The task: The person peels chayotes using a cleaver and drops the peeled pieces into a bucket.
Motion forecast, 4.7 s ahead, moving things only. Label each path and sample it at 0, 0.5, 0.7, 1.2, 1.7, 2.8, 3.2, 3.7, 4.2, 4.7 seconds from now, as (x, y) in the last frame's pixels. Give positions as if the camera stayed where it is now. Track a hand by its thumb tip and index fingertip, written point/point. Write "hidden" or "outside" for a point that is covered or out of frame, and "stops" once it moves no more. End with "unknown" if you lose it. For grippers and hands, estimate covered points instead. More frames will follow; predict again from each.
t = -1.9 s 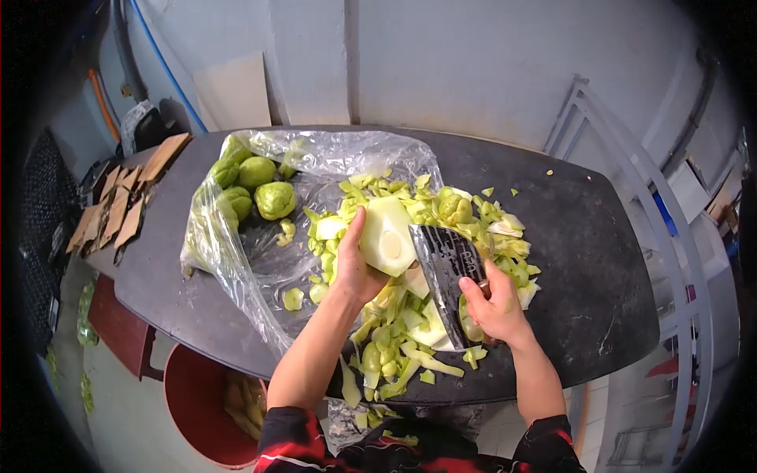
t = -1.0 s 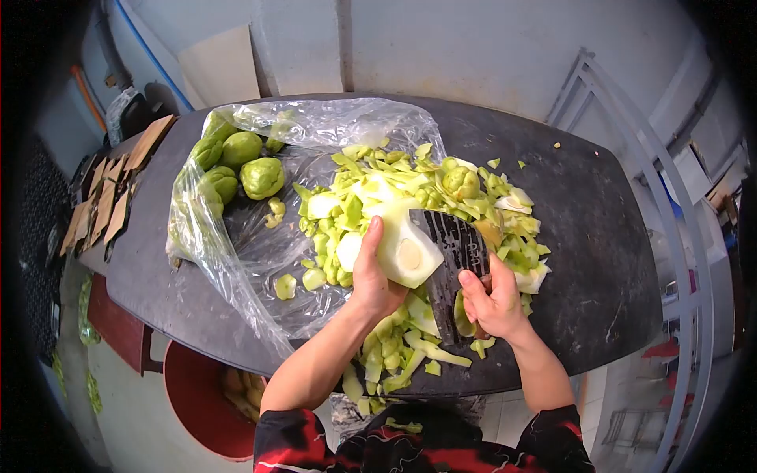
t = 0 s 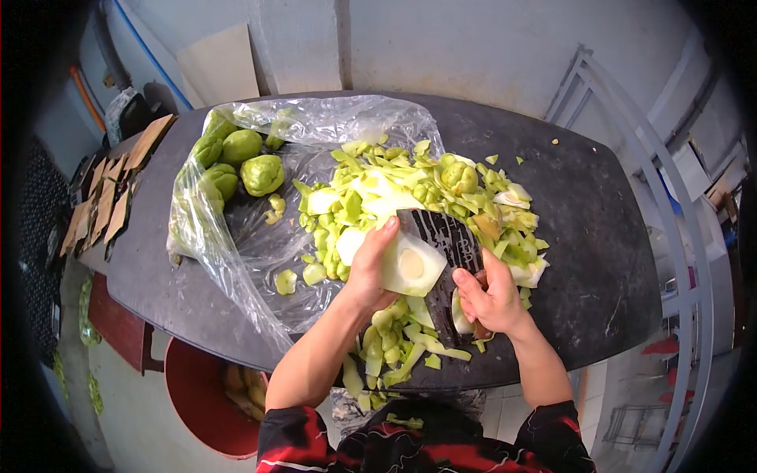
cleaver with wooden handle: (452, 254) (474, 222) (380, 253) (339, 275) (335, 264) (349, 227) (393, 228) (420, 177) (405, 213) (399, 225)
peeled pale chayote piece: (412, 263) (370, 229) (331, 219) (298, 219) (316, 221) (326, 217) (340, 226) (344, 222) (325, 206) (327, 215)
left hand: (389, 216)/(410, 219) (334, 194)/(392, 196) (276, 215)/(319, 185) (246, 226)/(280, 192) (258, 224)/(295, 193) (317, 222)/(307, 169) (333, 227)/(333, 170) (320, 217)/(345, 171) (288, 188)/(327, 171) (286, 192)/(328, 172)
right hand: (455, 271)/(452, 262) (482, 244)/(484, 240) (418, 290)/(420, 288) (374, 303)/(369, 296) (368, 290)/(365, 282) (384, 264)/(389, 248) (419, 247)/(424, 231) (438, 213)/(452, 203) (419, 217)/(422, 222) (411, 225)/(407, 221)

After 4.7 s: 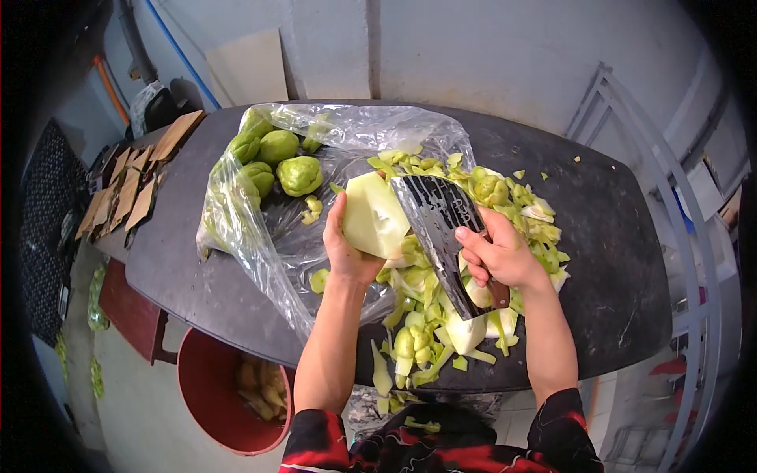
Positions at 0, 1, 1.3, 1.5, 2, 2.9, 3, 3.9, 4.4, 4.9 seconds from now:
cleaver with wooden handle: (444, 229) (440, 224) (438, 219) (434, 230) (433, 214) (467, 195) (488, 188) (457, 201) (468, 194) (586, 160)
peeled pale chayote piece: (375, 216) (388, 224) (390, 224) (382, 221) (399, 230) (368, 214) (367, 213) (402, 215) (351, 201) (199, 356)
left hand: (338, 192)/(378, 177) (353, 202)/(386, 188) (353, 203)/(387, 190) (344, 197)/(382, 181) (367, 208)/(402, 192) (338, 196)/(352, 171) (330, 196)/(355, 170) (426, 227)/(389, 177) (372, 197)/(343, 169) (203, 358)/(187, 339)
right hand: (456, 230)/(450, 226) (450, 227)/(454, 230) (447, 224)/(450, 229) (440, 237)/(444, 236) (439, 227)/(443, 229) (454, 235)/(463, 222) (466, 231)/(476, 216) (452, 231)/(455, 214) (466, 225)/(472, 208) (583, 179)/(583, 177)

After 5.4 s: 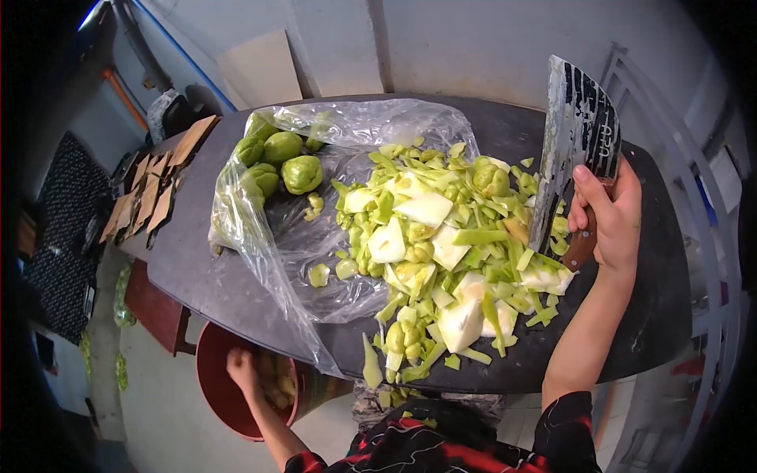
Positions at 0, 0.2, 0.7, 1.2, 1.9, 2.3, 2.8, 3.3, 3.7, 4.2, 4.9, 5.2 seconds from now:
cleaver with wooden handle: (577, 140) (565, 143) (583, 147) (563, 152) (387, 249) (375, 268) (444, 201) (409, 228) (371, 274) (409, 243) (432, 210) (439, 208)
whole green chayote: (302, 174) (302, 174) (310, 170) (312, 161) (372, 201) (380, 215) (375, 245) (335, 228) (359, 225) (361, 234) (372, 239) (347, 203)
left hand: (244, 352)/(242, 347) (211, 272)/(197, 258) (308, 191)/(315, 150) (292, 149)/(312, 141) (354, 208)/(375, 195) (376, 221)/(375, 193) (362, 261)/(382, 203) (333, 252)/(341, 196) (380, 245)/(349, 196) (381, 271)/(361, 199) (386, 284)/(370, 207) (301, 208)/(315, 165)
right hand: (578, 164)/(581, 162) (567, 177)/(572, 161) (585, 186)/(591, 173) (566, 193)/(575, 183) (427, 262)/(419, 251) (422, 282)/(412, 275) (477, 228)/(475, 223) (450, 250)/(450, 251) (415, 285)/(409, 278) (434, 236)/(437, 237) (469, 237)/(471, 235) (473, 242)/(478, 233)

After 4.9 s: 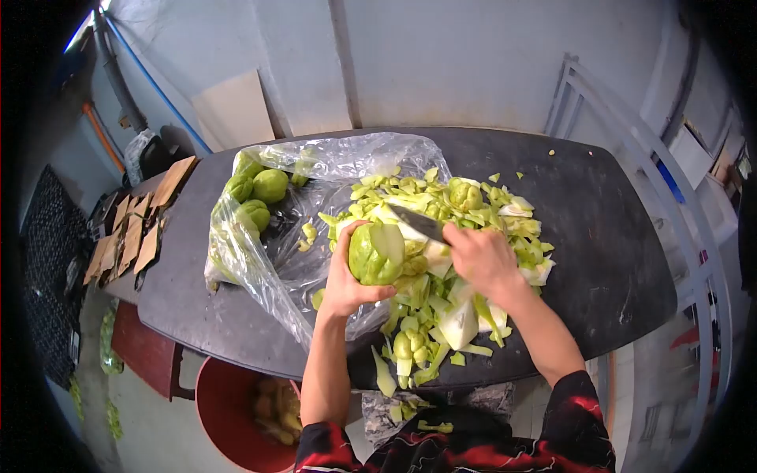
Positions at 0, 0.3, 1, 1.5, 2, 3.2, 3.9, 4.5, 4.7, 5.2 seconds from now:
cleaver with wooden handle: (422, 225) (429, 221) (386, 272) (433, 223) (410, 257) (430, 223) (402, 273) (409, 276) (427, 231) (425, 238)
whole green chayote: (376, 253) (353, 223) (376, 241) (376, 251) (393, 220) (398, 249) (385, 238) (387, 238) (392, 252) (391, 256)
left hand: (393, 290)/(370, 226) (316, 228)/(319, 193) (393, 271)/(363, 227) (380, 260)/(374, 226) (364, 216)/(397, 208) (364, 247)/(400, 225) (348, 241)/(388, 223) (356, 252)/(394, 228) (345, 255)/(395, 226) (352, 257)/(395, 226)
right hand: (456, 243)/(458, 241) (461, 246)/(464, 238) (424, 273)/(422, 270) (468, 241)/(467, 238) (443, 260)/(442, 256) (451, 235)/(455, 237) (436, 276)/(435, 275) (447, 276)/(447, 273) (449, 244)/(455, 247) (456, 250)/(458, 252)

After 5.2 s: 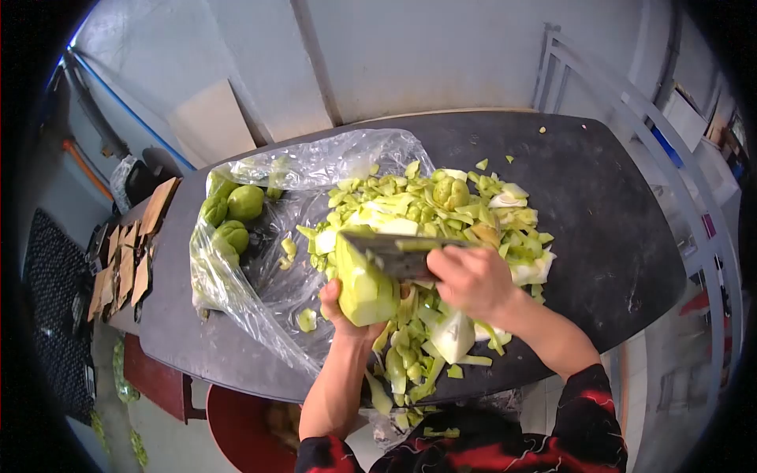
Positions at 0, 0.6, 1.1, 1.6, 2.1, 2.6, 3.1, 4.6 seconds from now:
cleaver with wooden handle: (400, 255) (389, 306) (406, 261) (384, 310) (396, 259) (391, 280) (403, 268) (395, 275)
whole green chayote: (365, 278) (365, 260) (353, 264) (354, 268) (345, 276) (349, 271) (350, 276) (339, 270)
left hand: (321, 286)/(368, 241) (317, 294)/(367, 246) (305, 261)/(347, 232) (316, 267)/(358, 242) (294, 273)/(344, 232) (306, 271)/(357, 228) (305, 271)/(360, 234) (301, 268)/(338, 241)
right hand: (438, 265)/(440, 268) (433, 299)/(434, 299) (441, 273)/(441, 269) (419, 303)/(416, 304) (436, 271)/(435, 270) (428, 287)/(428, 285) (433, 272)/(436, 274) (429, 277)/(427, 273)

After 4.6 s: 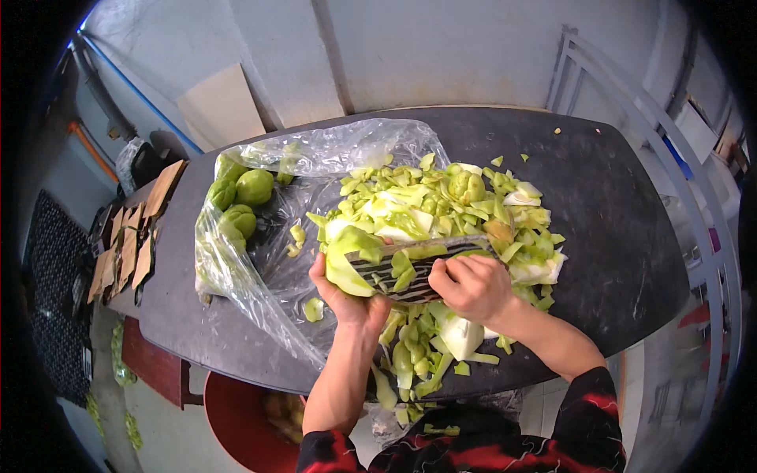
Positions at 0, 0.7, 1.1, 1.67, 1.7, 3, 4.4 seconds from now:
cleaver with wooden handle: (410, 267) (413, 274) (408, 275) (421, 239) (419, 243) (420, 245) (420, 255)
whole green chayote: (352, 260) (350, 261) (365, 265) (362, 259) (361, 260) (372, 272) (372, 271)
left hand: (313, 256)/(352, 230) (309, 259)/(349, 224) (319, 268)/(370, 221) (316, 261)/(359, 225) (314, 261)/(356, 227) (332, 269)/(376, 225) (333, 264)/(372, 221)
right hand: (444, 271)/(443, 267) (450, 281)/(446, 278) (445, 273)/(446, 278) (457, 260)/(455, 255) (456, 262)/(454, 259) (457, 259)/(458, 261) (448, 255)/(456, 262)

